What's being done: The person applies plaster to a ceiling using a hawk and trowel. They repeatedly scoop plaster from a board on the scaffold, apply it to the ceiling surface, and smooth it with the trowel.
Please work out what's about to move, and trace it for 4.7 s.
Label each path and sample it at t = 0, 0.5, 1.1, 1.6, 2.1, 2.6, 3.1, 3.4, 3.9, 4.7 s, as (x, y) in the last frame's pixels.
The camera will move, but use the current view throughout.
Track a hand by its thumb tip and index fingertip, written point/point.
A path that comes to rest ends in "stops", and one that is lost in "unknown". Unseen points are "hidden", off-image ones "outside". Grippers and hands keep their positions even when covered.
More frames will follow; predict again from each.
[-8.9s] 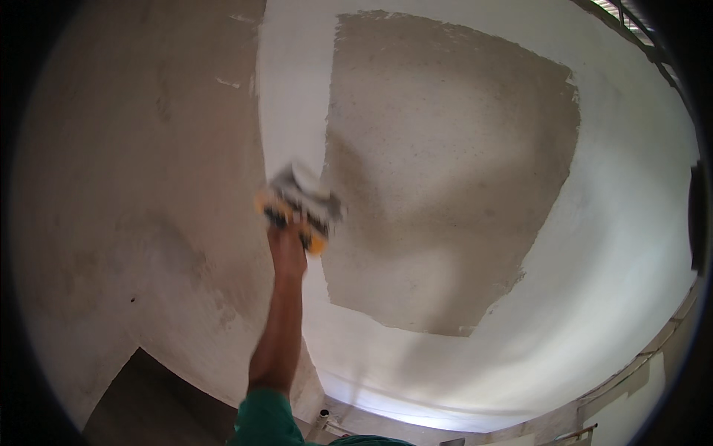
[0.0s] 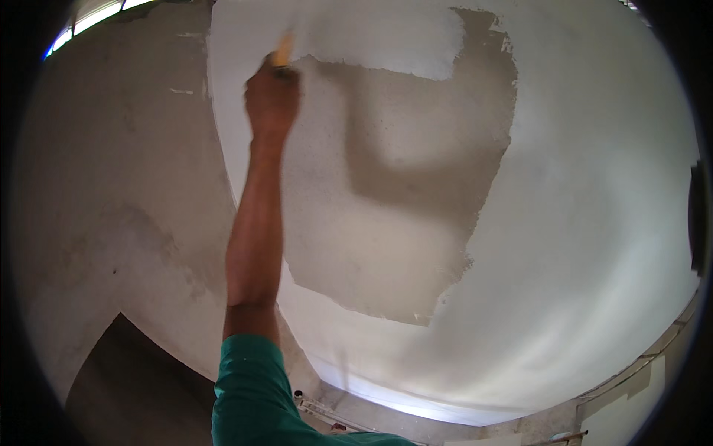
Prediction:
wide plastering blade with orange and black handle: (283, 50) (236, 34) (532, 105) (420, 334) (421, 353) (392, 354) (335, 133) (241, 9) outside outside
small putty knife with pale handle: hidden hidden outside (467, 373) (457, 361) (446, 359) (437, 357) (417, 293) (417, 295) (411, 290)
left hand: (290, 69)/(280, 57) (245, 50)/(237, 50) (509, 141)/(500, 130) (417, 353)/(406, 331) (398, 364)/(417, 345) (382, 366)/(379, 351) (334, 155)/(329, 155) (244, 7)/(242, 14) outside outside

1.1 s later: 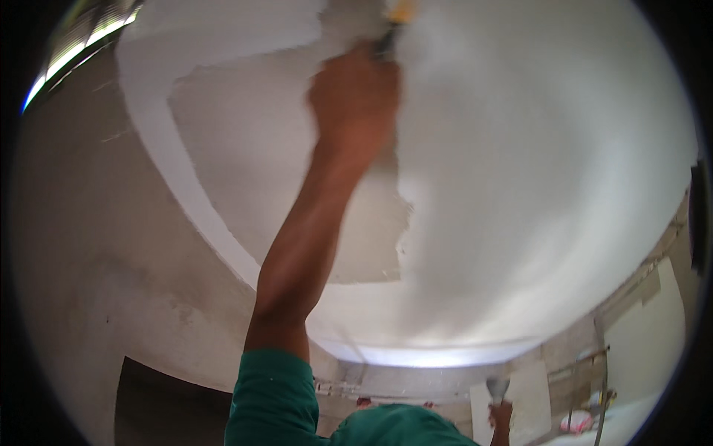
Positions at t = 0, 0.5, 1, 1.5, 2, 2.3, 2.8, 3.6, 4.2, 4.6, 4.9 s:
wide plastering blade with orange and black handle: (392, 28) (368, 295) (381, 313) (349, 322) (219, 134) (122, 58) (125, 33) (131, 13) outside outside outside
small putty knife with pale handle: (497, 390) (438, 321) (423, 312) (416, 311) (410, 311) (363, 253) (367, 256) (358, 252) (354, 251) (358, 248) (350, 249)
left hand: (376, 74)/(365, 68) (369, 316)/(354, 296) (363, 329)/(372, 306) (341, 336)/(338, 321) (224, 154)/(222, 155) (124, 55)/(126, 61) (131, 29)/(124, 41) outside outside/(137, 2) outside (132, 11)/(126, 16)
right hand: (489, 408)/(492, 409) (446, 348)/(447, 343) (431, 336)/(434, 324) (385, 311)/(384, 284) (418, 326)/(423, 314) (367, 274)/(378, 263) (368, 271)/(379, 257) (363, 267)/(377, 253) (358, 269)/(371, 254) (363, 265)/(378, 257) (355, 267)/(373, 262)

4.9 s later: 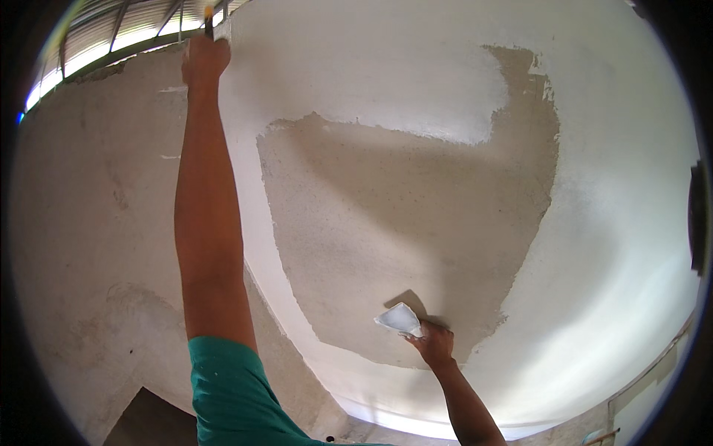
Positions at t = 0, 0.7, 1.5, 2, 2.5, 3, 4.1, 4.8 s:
wide plastering blade with orange and black handle: (212, 25) (280, 6) (396, 4) (230, 10) (459, 13) (231, 30) outside (520, 15)
left hand: (219, 43)/(209, 44) outside/(371, 2) outside (241, 23)/(229, 27) outside (248, 41)/(233, 49) outside (576, 2)/outside
right hand: (404, 336)/(420, 333) (406, 334)/(422, 330) (399, 337)/(416, 332) (401, 336)/(415, 330) (404, 335)/(421, 331) (396, 337)/(414, 331) (404, 350)/(419, 337) (401, 351)/(418, 339)

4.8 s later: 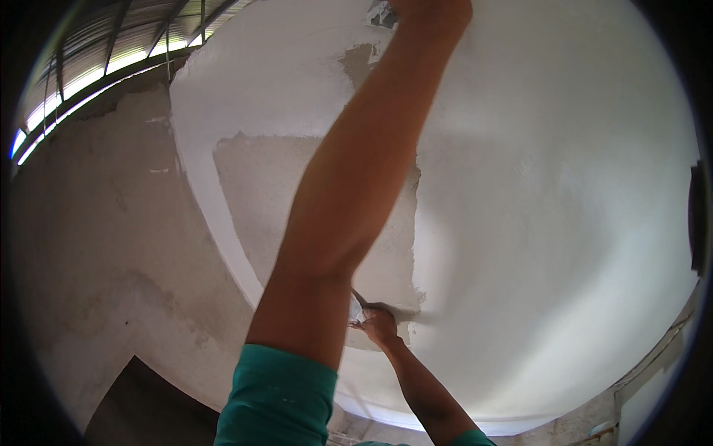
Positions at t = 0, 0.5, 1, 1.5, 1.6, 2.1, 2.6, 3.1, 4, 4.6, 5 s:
wide plastering blade with orange and black handle: (384, 14) (216, 76) (440, 2) (329, 4) (337, 21) outside hidden hidden (233, 66) (460, 43) (289, 403)
small putty knife with pale handle: (355, 310) (347, 304) (353, 306) (344, 307) (350, 303) (350, 305) (350, 306) (343, 308) (349, 308) (366, 315) (384, 395)
left hand: outside (230, 82)/(220, 88) (431, 28)/(406, 27) (300, 18)/outside (317, 36)/(332, 11) (294, 14)/(282, 15) (307, 0)/outside (286, 0)/(274, 4) (241, 80)/(233, 81) (434, 98)/(424, 105) (284, 403)/(284, 399)
right hand: (348, 327)/(366, 318) (350, 326)/(369, 319) (350, 326)/(368, 320) (348, 327)/(364, 319) (352, 325)/(368, 317) (353, 325)/(370, 314) (354, 327)/(368, 319) (347, 328)/(365, 319) (352, 327)/(370, 320) (357, 325)/(369, 312) (388, 411)/(398, 408)

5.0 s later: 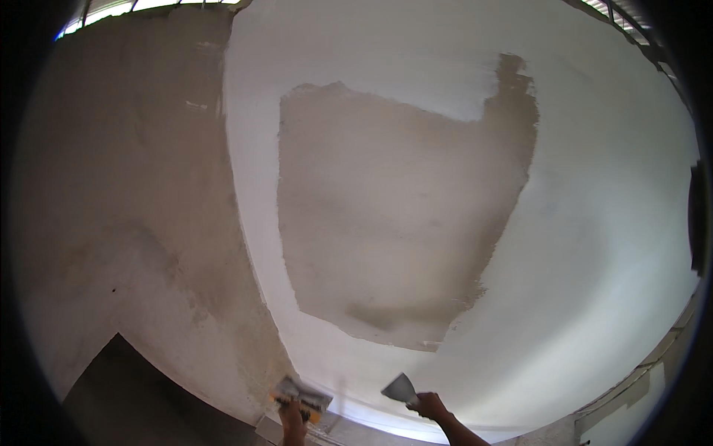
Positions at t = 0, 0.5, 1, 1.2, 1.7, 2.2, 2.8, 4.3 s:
wide plastering blade with orange and black handle: (302, 398) (308, 354) (327, 364) (332, 369) (339, 363) (306, 405) (312, 433) outside
small putty knife with pale handle: (401, 390) (390, 395) (366, 404) (363, 400) (366, 424) outside outside outside
left hand: (298, 398)/(295, 393) (306, 363)/(302, 351) (317, 378)/(320, 362) (320, 382)/(325, 377) (335, 366)/(334, 369) (298, 407)/(295, 409) (304, 432)/(303, 428) outside
right hand: (406, 406)/(413, 404) (388, 414)/(398, 406) (360, 427)/(372, 418) (356, 424)/(373, 410) (349, 432)/(365, 434) outside outside outside

